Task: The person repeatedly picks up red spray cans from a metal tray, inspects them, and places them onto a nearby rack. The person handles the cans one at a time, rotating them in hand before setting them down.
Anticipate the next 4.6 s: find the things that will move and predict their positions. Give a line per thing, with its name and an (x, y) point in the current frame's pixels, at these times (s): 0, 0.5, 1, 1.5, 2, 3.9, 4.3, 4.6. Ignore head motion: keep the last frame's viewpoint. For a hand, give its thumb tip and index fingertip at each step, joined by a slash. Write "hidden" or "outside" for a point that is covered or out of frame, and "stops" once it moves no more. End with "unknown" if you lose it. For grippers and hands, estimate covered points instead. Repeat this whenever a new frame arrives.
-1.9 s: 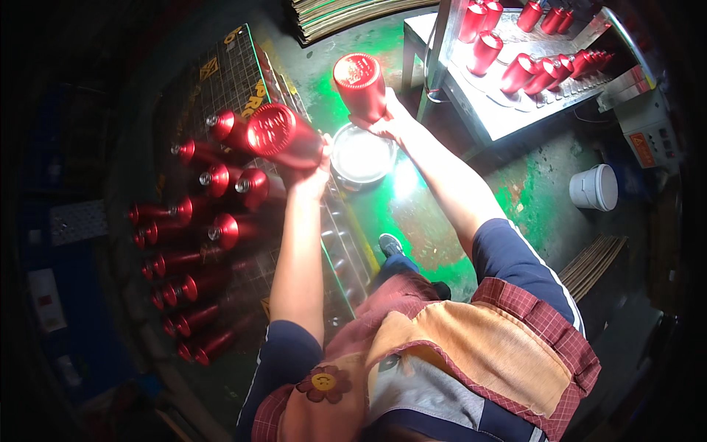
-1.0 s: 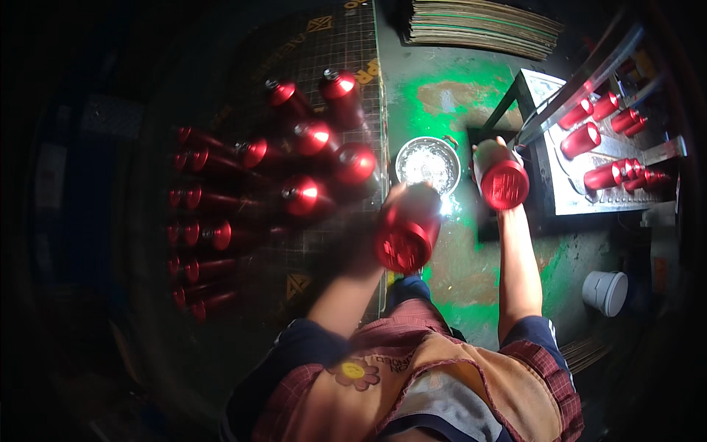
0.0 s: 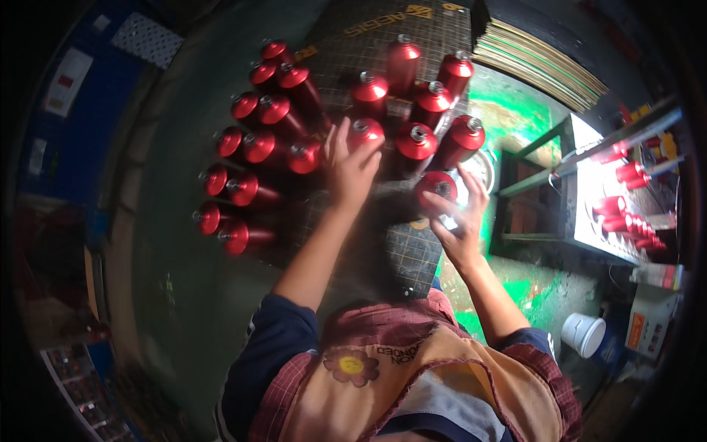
red metal can: (366, 138) (377, 153) (377, 153) (377, 153) (377, 153) (377, 153) (359, 161) (483, 187)
red metal can: (436, 193) (459, 212) (459, 212) (459, 212) (459, 212) (459, 212) (443, 225) (489, 234)
red metal can: (243, 236) (238, 236) (283, 275) (460, 254) (464, 126) (377, 251) (347, 211) (449, 227)
red metal can: (304, 157) (303, 155) (442, 282) (572, 217) (561, 124) hidden hidden hidden
left hand: (372, 157)/(373, 140) (253, 239)/(238, 224) (266, 282)/(251, 267) (456, 235)/(461, 204) (467, 127)/(485, 128) (379, 212)/(368, 190) (357, 154)/(344, 136) (306, 202)/(298, 190)
right hand: (431, 217)/(425, 197) (294, 186)/(281, 166) (447, 278)/(448, 255) (599, 210)/(593, 192) (558, 129)/(545, 123) (425, 296)/(412, 289) (432, 233)/(422, 211) (466, 250)/(458, 233)

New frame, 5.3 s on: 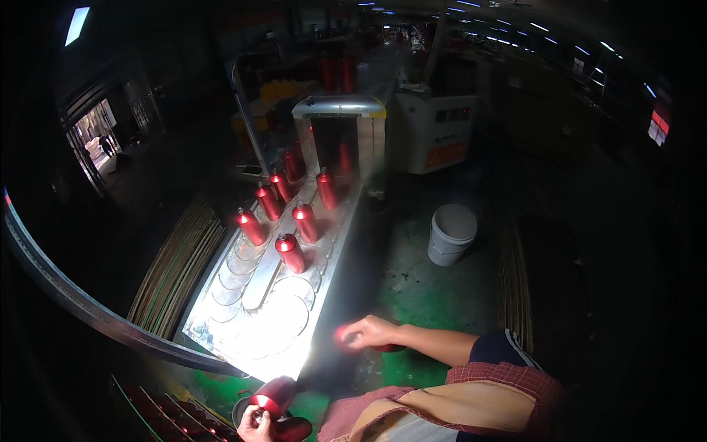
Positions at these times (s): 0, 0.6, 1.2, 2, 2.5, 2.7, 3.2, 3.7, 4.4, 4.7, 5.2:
red metal can: (273, 396) (272, 311) (268, 298) (281, 258) (285, 248) (293, 241) (300, 208) (316, 209) hidden hidden hidden
red metal can: (348, 335) (322, 275) (284, 261) (320, 194) (317, 163) (317, 163) (317, 163) hidden hidden hidden hidden
red metal can: (292, 429) (290, 356) (288, 347) (317, 198) (317, 198) (317, 198) (317, 198) (317, 198) hidden hidden hidden
red metal can: (389, 345) (363, 294) (321, 270) (323, 182) (323, 182) (323, 182) (323, 182) (323, 182) hidden hidden hidden
red metal can: hidden hidden hidden (248, 231) (239, 262) (263, 268) (293, 244) (306, 236) hidden hidden hidden
left hand: (271, 407)/(264, 399) (286, 322)/(282, 315) (279, 317)/(273, 309) (281, 267)/(270, 258) (239, 269)/(233, 268) (265, 276)/(259, 274) (299, 255)/(293, 244) (343, 352)/(341, 348) outside unknown
right hand: (352, 348)/(344, 340) (332, 285)/(329, 279) (293, 273)/(286, 272) (311, 189)/(307, 182) (298, 272)/(286, 253) (299, 258)/(290, 248) (308, 222)/(310, 208) (353, 331)/(347, 327) outside outside outside

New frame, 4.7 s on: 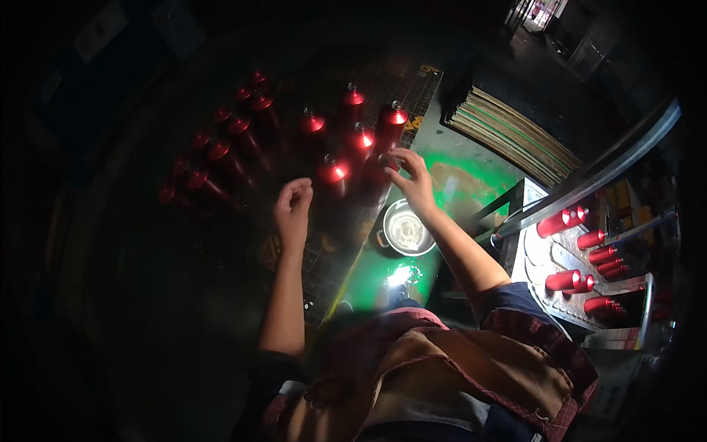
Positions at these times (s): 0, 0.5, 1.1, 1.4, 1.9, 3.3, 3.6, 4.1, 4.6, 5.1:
red metal can: (313, 129) (309, 128) (314, 147) (384, 227) (515, 292) (596, 271) (612, 268) (596, 224) (598, 219) (608, 247)
red metal can: (334, 176) (313, 177) (311, 180) (362, 271) (503, 311) (604, 260) (603, 270) (603, 270) hidden hidden
red metal can: (360, 145) (354, 144) (376, 160) (464, 264) (557, 318) (621, 250) (605, 242) (613, 236) hidden hidden
red metal can: (381, 170) (385, 176) (484, 268) (516, 304) (550, 345) (612, 279) hidden hidden hidden hidden
left hand: (308, 188)/(307, 183) (313, 128)/(292, 119) (315, 150)/(310, 143) (374, 237)/(373, 223) (513, 297)/(515, 283) (599, 249)/(598, 249) (628, 244)/(626, 242) (601, 206)/(601, 205) (607, 199)/(606, 199) (595, 269)/(593, 271)
right hand: (388, 170)/(391, 155) (364, 142)/(364, 120) (388, 171)/(386, 154) (476, 281)/(472, 263) (562, 323)/(563, 317) (631, 233)/(632, 230) (613, 225)/(613, 223) (615, 251)/(617, 248) (606, 308)/(607, 307) (589, 308)/(592, 303)

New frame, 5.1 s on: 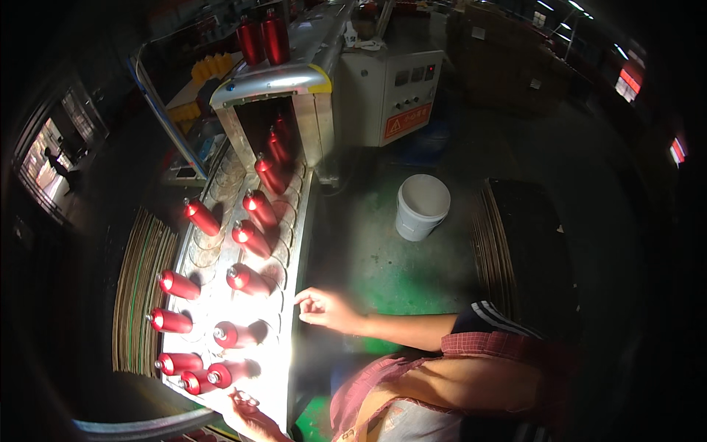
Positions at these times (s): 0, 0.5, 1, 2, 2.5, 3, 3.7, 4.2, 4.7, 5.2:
left hand: (225, 395)/(230, 385) outside outside unknown
right hand: (300, 317)/(291, 303) outside outside unknown

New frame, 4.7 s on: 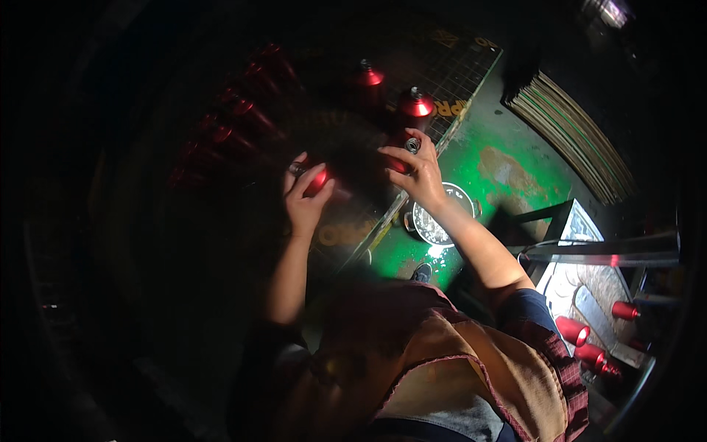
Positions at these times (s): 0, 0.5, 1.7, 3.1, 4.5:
red metal can: (314, 180) (314, 155) (314, 155) hidden hidden
red metal can: (400, 158) (369, 139) (369, 139) hidden hidden
red metal can: (230, 140) (230, 140) (316, 214) (396, 200) hidden
red metal can: (252, 115) (252, 115) (431, 119) (511, 264) hidden
left hand: (329, 185)/(322, 169) (223, 160)/(213, 146) (273, 191)/(287, 167) (416, 173)/(427, 191) (528, 295)/(531, 295)
right hand: (393, 173)/(386, 150) (304, 123)/(278, 97) (488, 123)/(481, 108) (546, 275)/(533, 260) (542, 334)/(548, 329)

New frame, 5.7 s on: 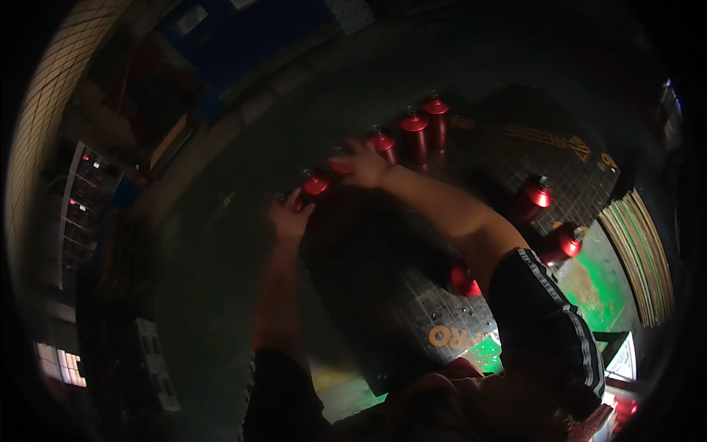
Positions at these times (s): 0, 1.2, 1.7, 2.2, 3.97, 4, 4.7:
red metal can: (315, 186) (484, 317) (514, 260) (497, 253) (596, 418) (597, 419) hidden
red metal can: (342, 164) (571, 278) (574, 275) (571, 341) hidden hidden hidden
left hand: (308, 206)/(294, 189) (460, 278)/(481, 275) (513, 262)/(530, 267) (497, 254)/(515, 263) (594, 423)/(601, 423) (595, 423)/(602, 423) (554, 424)/(551, 422)
right hand: (349, 184)/(333, 161) (590, 301)/(580, 282) (579, 286)/(567, 270) (579, 352)/(574, 333) outside outside (550, 432)/(557, 429)

